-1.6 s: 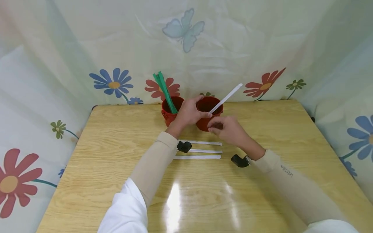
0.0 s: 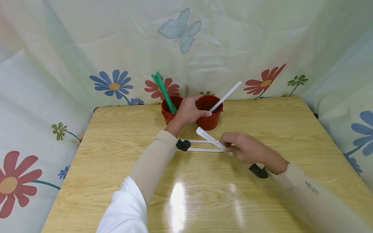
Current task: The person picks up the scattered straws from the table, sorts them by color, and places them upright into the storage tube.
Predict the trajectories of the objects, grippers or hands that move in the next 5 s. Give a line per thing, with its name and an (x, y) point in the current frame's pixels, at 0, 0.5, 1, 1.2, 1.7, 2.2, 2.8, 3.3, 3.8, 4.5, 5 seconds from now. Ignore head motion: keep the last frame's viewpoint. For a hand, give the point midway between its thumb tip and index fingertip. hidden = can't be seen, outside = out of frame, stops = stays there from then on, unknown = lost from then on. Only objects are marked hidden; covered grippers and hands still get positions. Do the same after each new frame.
white wrapped straw: (213, 141) (238, 98) (233, 80) (229, 75) (223, 75) (221, 78) (210, 95) stops
right hand: (233, 150) (233, 118) (229, 98) (228, 93) (224, 94) (223, 96) (226, 101) (217, 136) (211, 151) (223, 152) (230, 150)

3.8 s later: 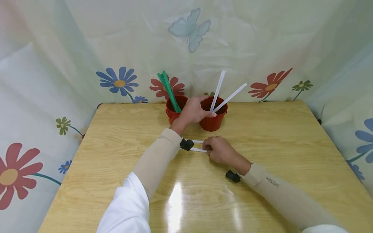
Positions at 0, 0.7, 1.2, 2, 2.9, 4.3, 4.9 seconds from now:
white wrapped straw: (202, 150) (198, 153) (212, 151) (234, 100) (219, 83) (211, 95) (211, 95)
white wrapped straw: (201, 142) (201, 142) (201, 142) (201, 142) (201, 142) (203, 143) (204, 152)
right hand: (214, 152) (226, 154) (234, 152) (235, 118) (222, 103) (217, 148) (227, 156)

